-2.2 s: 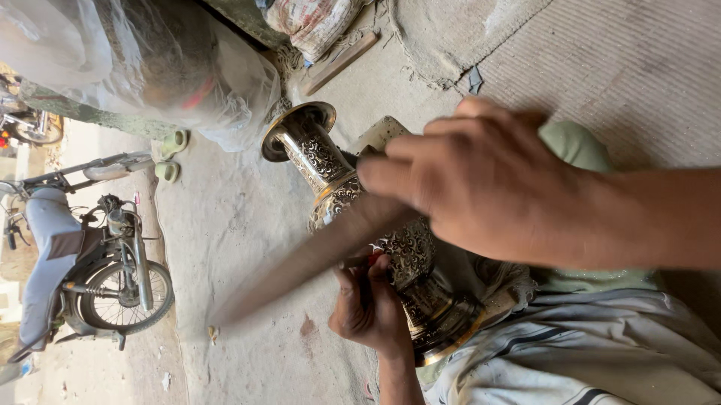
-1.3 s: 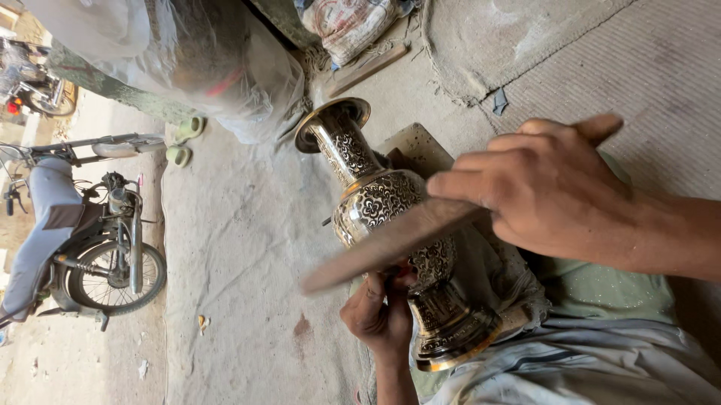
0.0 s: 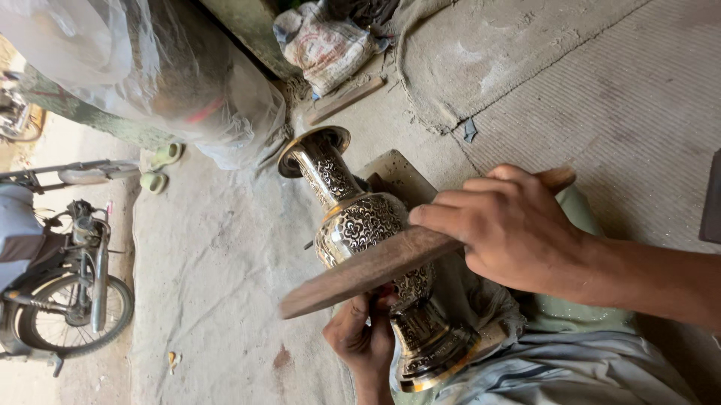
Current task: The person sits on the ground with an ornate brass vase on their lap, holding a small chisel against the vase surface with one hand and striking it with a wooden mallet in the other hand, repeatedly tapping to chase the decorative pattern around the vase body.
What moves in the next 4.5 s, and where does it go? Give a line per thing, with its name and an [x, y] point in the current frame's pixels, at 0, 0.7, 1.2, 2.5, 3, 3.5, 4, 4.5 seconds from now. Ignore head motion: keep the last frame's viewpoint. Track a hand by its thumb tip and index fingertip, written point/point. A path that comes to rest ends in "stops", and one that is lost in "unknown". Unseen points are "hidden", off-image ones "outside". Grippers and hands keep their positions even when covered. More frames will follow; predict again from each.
wooden mallet stick: [428, 242] [421, 243] [397, 236] [429, 229] [410, 196] [426, 212] [413, 205] [383, 210]
small chisel with red band: [379, 295] [380, 293] [377, 284] [373, 283] [364, 273] [365, 279] [358, 278] [353, 275]
left hand: [383, 291]/[369, 274] [380, 292]/[367, 273] [381, 295]/[370, 271] [375, 291]/[367, 264] [371, 287]/[352, 257] [372, 285]/[356, 256] [364, 286]/[342, 259] [360, 287]/[339, 266]
right hand: [460, 226]/[427, 217] [459, 231]/[427, 214] [455, 245]/[428, 224] [463, 206]/[447, 216] [434, 217]/[417, 202] [444, 199]/[424, 201] [431, 187]/[397, 190] [431, 199]/[395, 202]

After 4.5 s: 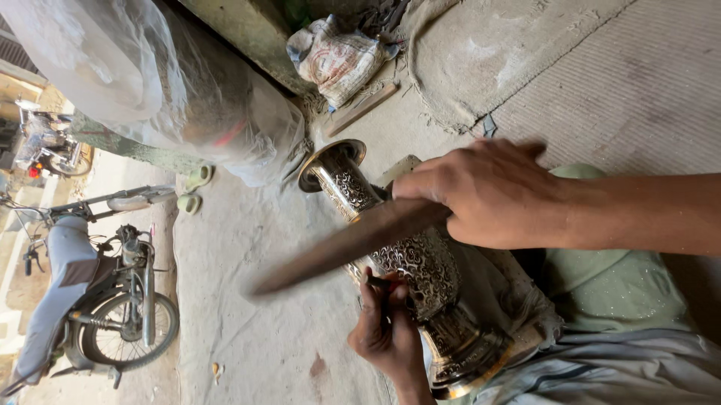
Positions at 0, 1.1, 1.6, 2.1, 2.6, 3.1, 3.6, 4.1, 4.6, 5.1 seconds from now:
wooden mallet stick: [406, 217] [391, 223] [382, 225] [376, 193] [528, 189] [609, 132] [531, 189] [493, 240] [491, 252] [516, 224]
small chisel with red band: [381, 283] [382, 283] [383, 284] [381, 284] [325, 293] [356, 267] [419, 250] [426, 266] [419, 268] [414, 267]
left hand: [389, 294]/[366, 275] [395, 291]/[372, 268] [393, 291]/[371, 270] [393, 293]/[368, 273] [332, 305]/[316, 275] [371, 281]/[348, 242] [418, 271]/[414, 231] [417, 284]/[429, 247] [410, 279]/[425, 248] [409, 283]/[417, 262]
right hand: [454, 202]/[417, 208] [449, 213]/[416, 212] [443, 210]/[417, 208] [435, 203]/[403, 188] [513, 237]/[509, 213] [558, 173]/[569, 135] [521, 239]/[528, 204] [536, 266]/[513, 234] [525, 268]/[511, 235] [510, 274]/[516, 260]

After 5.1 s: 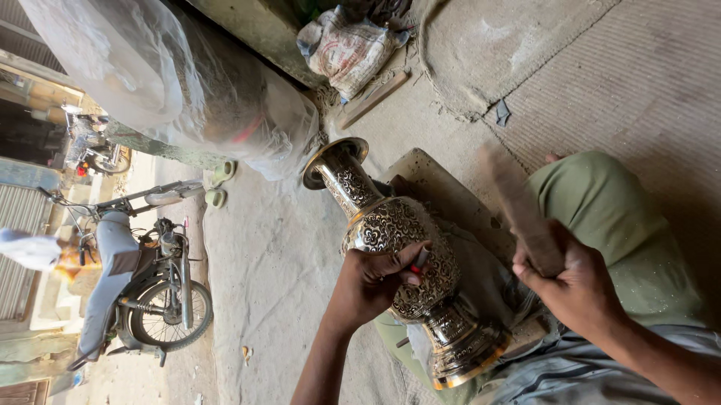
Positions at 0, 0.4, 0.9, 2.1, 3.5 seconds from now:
wooden mallet stick: [525, 216] [528, 222] [493, 252] [495, 246] [536, 217]
small chisel with red band: [419, 261] [416, 264] [414, 264] [418, 259] [387, 270]
left hand: [415, 276]/[422, 256] [411, 273]/[422, 249] [412, 270]/[425, 253] [407, 271]/[421, 239] [388, 284]/[386, 256]
right hand: [519, 266]/[525, 252] [521, 263]/[529, 247] [537, 275]/[517, 241] [532, 274]/[518, 244] [536, 262]/[540, 236]

